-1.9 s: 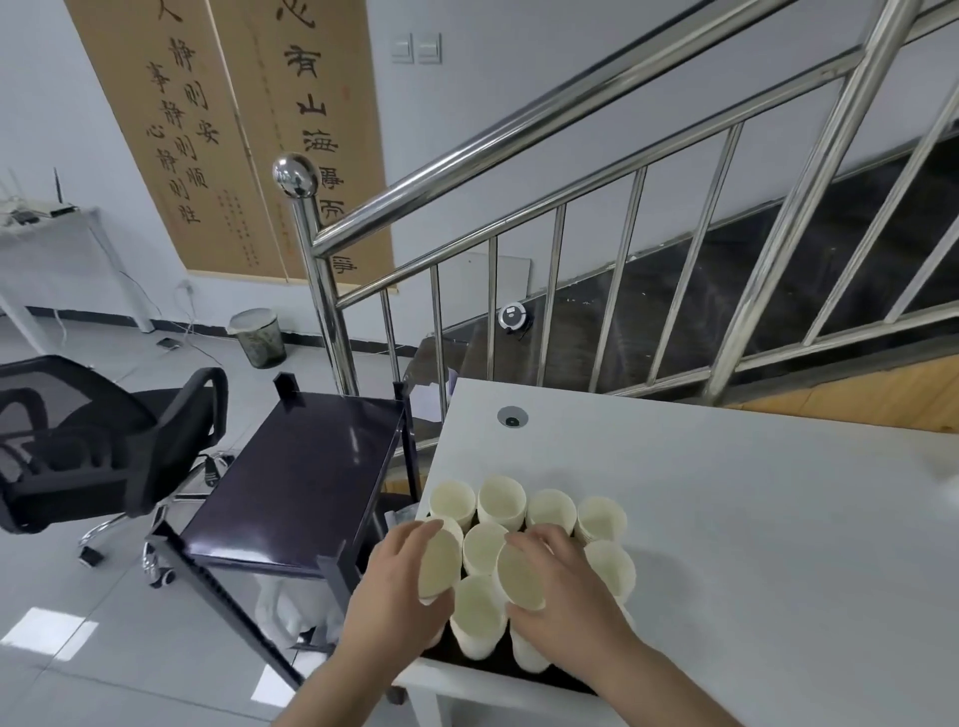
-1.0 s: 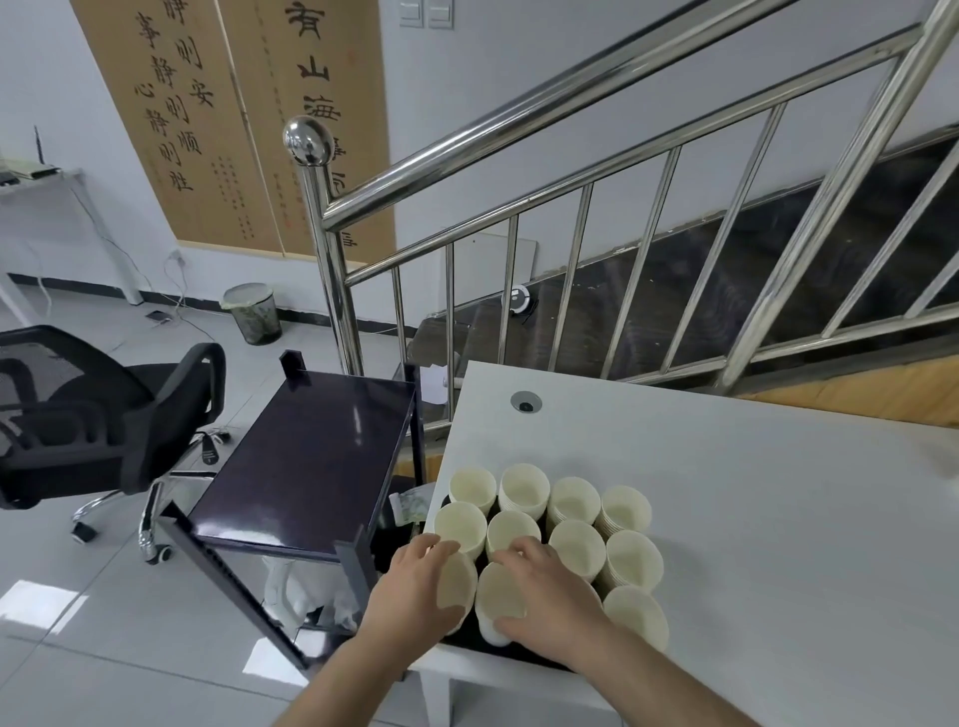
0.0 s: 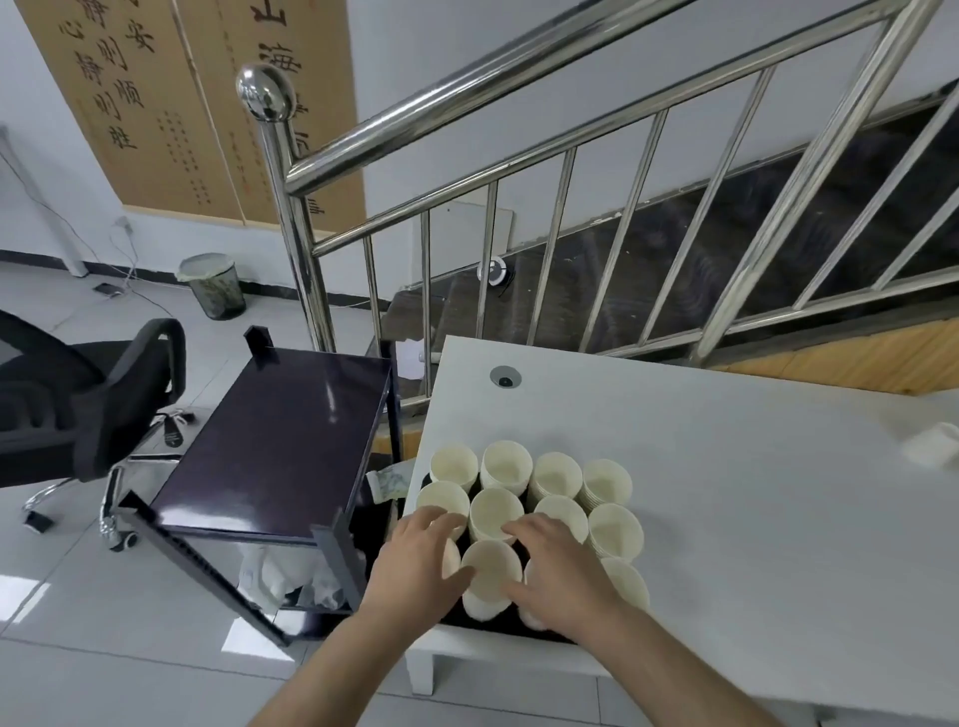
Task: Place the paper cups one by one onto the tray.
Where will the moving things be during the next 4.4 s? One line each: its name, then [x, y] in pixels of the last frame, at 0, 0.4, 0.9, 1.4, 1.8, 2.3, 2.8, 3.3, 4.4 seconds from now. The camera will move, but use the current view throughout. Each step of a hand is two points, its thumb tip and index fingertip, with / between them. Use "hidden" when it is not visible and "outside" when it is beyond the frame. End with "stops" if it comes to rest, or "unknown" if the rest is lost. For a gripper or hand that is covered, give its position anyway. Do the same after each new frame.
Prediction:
left hand: [478, 557]/[467, 503] [616, 578]/[608, 522] outside/[958, 624] outside outside outside/[934, 449] [955, 470]/[924, 428] outside/[922, 417] outside
right hand: [502, 573]/[498, 517] [657, 583]/[649, 518] outside outside outside outside [950, 449]/[941, 422] outside/[953, 418] outside

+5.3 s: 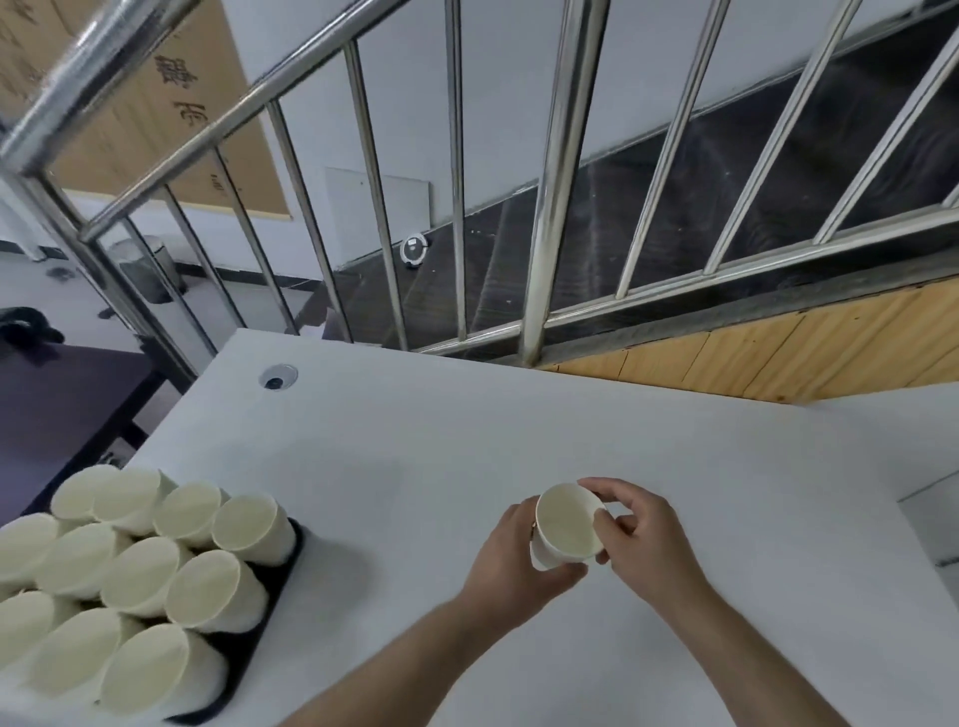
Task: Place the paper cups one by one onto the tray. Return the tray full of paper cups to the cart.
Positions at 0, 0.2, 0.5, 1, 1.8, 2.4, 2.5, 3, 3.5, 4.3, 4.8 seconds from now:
white paper cup: [566, 526] [486, 550] [397, 595] [281, 678] [120, 546] [157, 481] [162, 486] [176, 501] [190, 508] stops
left hand: [581, 562]/[570, 506] [490, 590]/[485, 523] [396, 646]/[407, 572] outside/[293, 660] [102, 592]/[136, 520] [124, 514]/[154, 439] [124, 516]/[156, 447] [152, 525]/[169, 454] [173, 521]/[190, 469] [148, 506]/[166, 461] outside
right hand: [601, 513]/[578, 487] [521, 542]/[497, 513] [431, 587]/[409, 553] [317, 664]/[289, 630] [143, 542]/[108, 514] [182, 475]/[184, 448] [182, 484]/[188, 453] [199, 492]/[213, 464] [207, 507]/[214, 478] [194, 503]/[213, 477] [244, 550]/[269, 523]

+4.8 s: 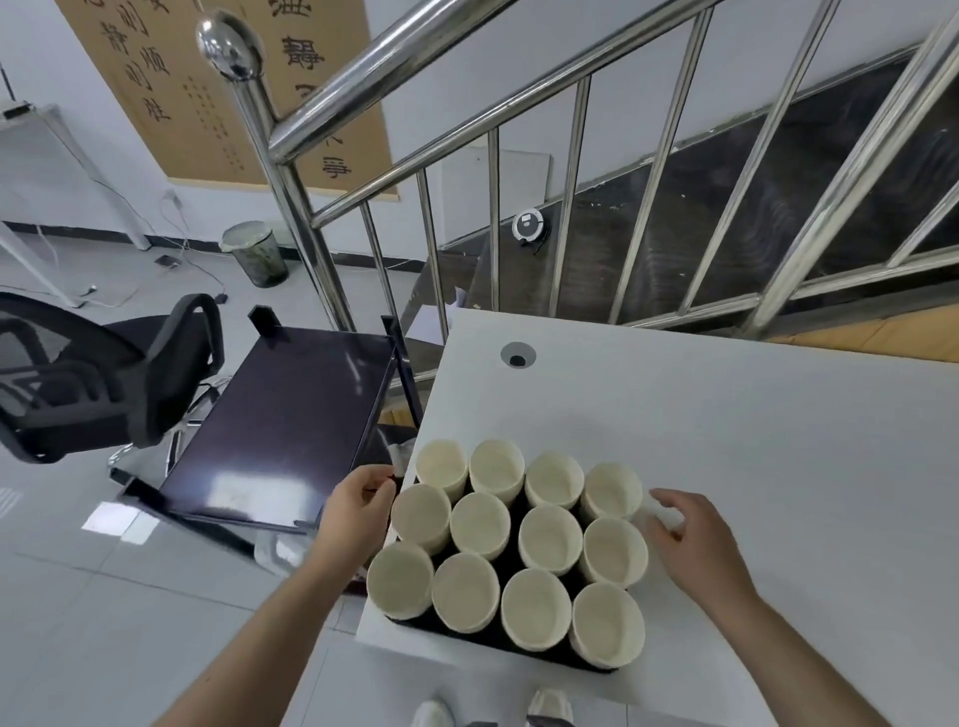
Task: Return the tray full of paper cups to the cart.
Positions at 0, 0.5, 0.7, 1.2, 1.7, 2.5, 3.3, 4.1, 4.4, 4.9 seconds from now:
white paper cup: [400, 580] [400, 580] [400, 580] [401, 581] [403, 581] [380, 580] [110, 644] outside outside outside
white paper cup: [466, 592] [466, 592] [466, 592] [467, 594] [470, 594] [458, 582] [208, 632] [66, 540] [67, 497] [35, 449]
white paper cup: [553, 483] [553, 483] [553, 483] [554, 480] [556, 479] [539, 442] [326, 464] [196, 404] [194, 380] [181, 374]
black tray of paper cups: [512, 556] [512, 556] [512, 556] [513, 550] [516, 550] [505, 526] [289, 558] [159, 487] [156, 455] [129, 431]
left hand: [389, 481]/[393, 466] [369, 536]/[380, 535] [382, 542]/[390, 544] [400, 554]/[400, 560] [405, 557]/[408, 556] [387, 552]/[390, 546] [149, 605]/[148, 601] [31, 526]/[24, 521] [36, 482]/[30, 474] [40, 419]/[41, 417]
right hand: [645, 516]/[648, 491] [635, 596]/[630, 592] [626, 591]/[620, 582] [608, 592]/[611, 591] [602, 592]/[612, 588] [609, 551]/[623, 551] [402, 575]/[424, 574] [281, 503]/[267, 500] [261, 476]/[266, 475] [179, 477]/[218, 493]

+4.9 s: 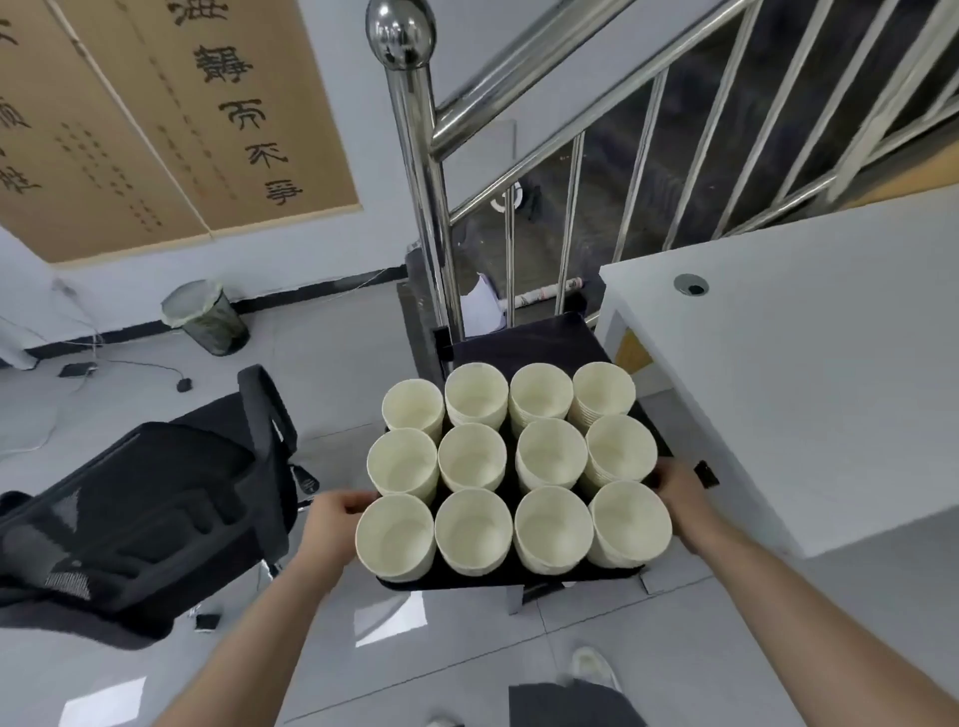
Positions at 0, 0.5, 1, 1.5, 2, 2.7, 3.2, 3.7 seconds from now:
white paper cup: [396, 538] [386, 483] [395, 425] [419, 375] [463, 356] [487, 352] stops
white paper cup: [474, 532] [456, 495] [454, 452] [462, 416] [495, 400] [504, 395] [498, 393] [496, 394]
white paper cup: [541, 394] [550, 379] [568, 369] [597, 373] [629, 382] [625, 404] [615, 402] [613, 404]
black tray of paper cups: [509, 478] [505, 451] [508, 425] [520, 409] [550, 404] [552, 406] [545, 404] [542, 406]
left hand: [394, 516]/[398, 512] [395, 465]/[393, 463] [402, 416]/[408, 412] [432, 365]/[437, 364] [476, 347]/[482, 346] [504, 340]/[511, 341] [500, 344]/[505, 343] [499, 345]/[502, 341]
right hand: [619, 489]/[632, 495] [610, 490]/[627, 499] [597, 488]/[612, 497] [585, 494]/[597, 518] [592, 494]/[604, 517] [563, 482]/[569, 502] [557, 470]/[566, 491] [555, 480]/[564, 493]

